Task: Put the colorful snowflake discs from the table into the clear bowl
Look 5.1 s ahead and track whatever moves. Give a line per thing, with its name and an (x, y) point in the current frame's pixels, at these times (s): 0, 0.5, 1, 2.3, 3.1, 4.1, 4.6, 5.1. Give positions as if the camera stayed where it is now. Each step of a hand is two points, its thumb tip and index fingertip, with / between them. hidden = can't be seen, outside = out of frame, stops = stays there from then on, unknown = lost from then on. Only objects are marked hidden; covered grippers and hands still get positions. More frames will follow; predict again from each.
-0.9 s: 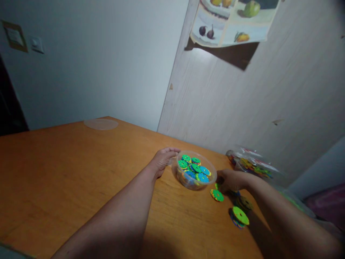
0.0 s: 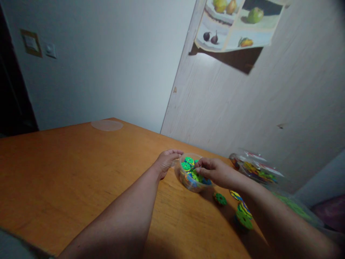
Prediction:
green snowflake disc: (220, 198) (220, 198) (219, 196) (205, 180) stops
yellow snowflake disc: hidden hidden hidden (217, 197) hidden (209, 196) (224, 171) (193, 177)
right hand: (197, 170)/(198, 171) (229, 185)/(228, 185) (225, 206)/(223, 200) (223, 204)/(222, 201) (217, 175)/(214, 176) (210, 203)/(210, 197) (226, 171)/(230, 178) (209, 172)/(211, 178)

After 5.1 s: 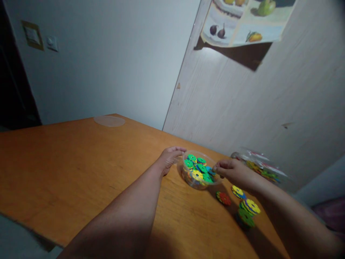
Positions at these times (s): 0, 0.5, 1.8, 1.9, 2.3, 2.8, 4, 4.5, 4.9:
orange snowflake disc: (224, 198) (224, 198) (223, 196) (226, 192) (216, 163) (189, 164) (189, 164) hidden hidden
yellow snowflake disc: hidden hidden (220, 194) (220, 194) (220, 194) (220, 194) (223, 166) (190, 165) (190, 165)
right hand: (212, 170)/(213, 176) (207, 176)/(201, 179) (227, 196)/(224, 192) (227, 194)/(228, 191) (218, 159)/(222, 161) (209, 160)/(210, 160) (225, 163)/(231, 167) (206, 159)/(210, 161) (224, 192)/(225, 190)

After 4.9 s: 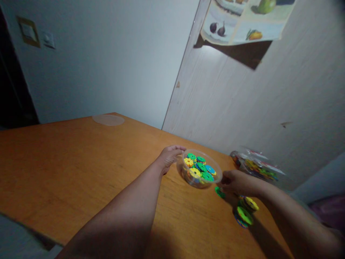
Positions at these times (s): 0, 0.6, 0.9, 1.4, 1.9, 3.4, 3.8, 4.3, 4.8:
green snowflake disc: (220, 192) (225, 183) (216, 157) (202, 160) stops
yellow snowflake disc: (236, 189) (236, 189) (236, 189) (236, 189) (235, 187) (213, 171) stops
blue snowflake disc: hidden hidden hidden hidden hidden (238, 191) (236, 189) (224, 169) (212, 182)
right hand: (223, 190)/(224, 188) (228, 183)/(230, 181) (219, 157)/(222, 159) (216, 156)/(215, 158) (233, 189)/(238, 190) (237, 190)/(239, 189) (239, 194)/(238, 193) (227, 173)/(225, 170) (237, 180)/(240, 182)

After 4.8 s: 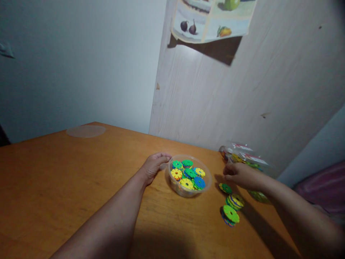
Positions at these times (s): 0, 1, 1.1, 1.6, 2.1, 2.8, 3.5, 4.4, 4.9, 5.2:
green snowflake disc: (226, 188) (220, 182) (220, 182) (220, 181) (224, 175) (188, 184) stops
yellow snowflake disc: hidden (225, 189) (225, 189) (225, 189) (225, 189) (225, 188) (225, 187) (202, 182) stops
right hand: (224, 178)/(227, 179) (219, 184)/(221, 179) (218, 184)/(220, 181) (220, 183)/(221, 181) (222, 174)/(225, 176) (198, 170)/(199, 173) (227, 192)/(226, 189) (217, 173)/(218, 174) (228, 192)/(227, 187) (225, 187)/(228, 184)

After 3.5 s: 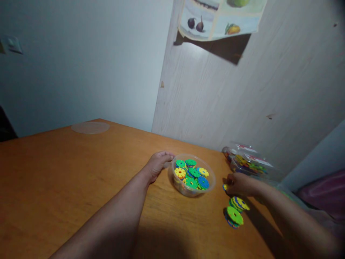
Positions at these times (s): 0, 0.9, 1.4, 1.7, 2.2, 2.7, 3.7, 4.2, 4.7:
yellow snowflake disc: (228, 188) (206, 182) stops
yellow snowflake disc: hidden (228, 189) (227, 187) (228, 183) (207, 167) (205, 172) stops
blue snowflake disc: hidden hidden hidden hidden (227, 189) (227, 188) (196, 158) (192, 166) (192, 166)
right hand: (230, 193)/(229, 190) (221, 174)/(222, 174) (231, 193)/(230, 188) (228, 187)/(231, 185) (210, 171)/(209, 167) (229, 188)/(230, 186) (201, 158)/(201, 159) (227, 166)/(226, 168) (242, 206)/(241, 204)

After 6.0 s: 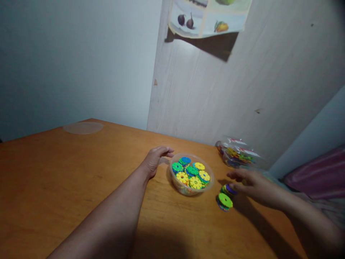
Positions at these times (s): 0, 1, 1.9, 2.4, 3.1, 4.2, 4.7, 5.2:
purple snowflake disc: (230, 189) (206, 172) (204, 175) stops
blue snowflake disc: hidden (231, 191) (230, 188) (229, 189) (230, 189) (230, 194) (229, 190) (230, 182)
right hand: (231, 184)/(227, 178) (207, 176)/(207, 169) (230, 191)/(230, 193) (230, 193)/(229, 190) (230, 194)/(229, 191) (234, 198)/(228, 192) (231, 195)/(229, 192) (231, 187)/(227, 184)

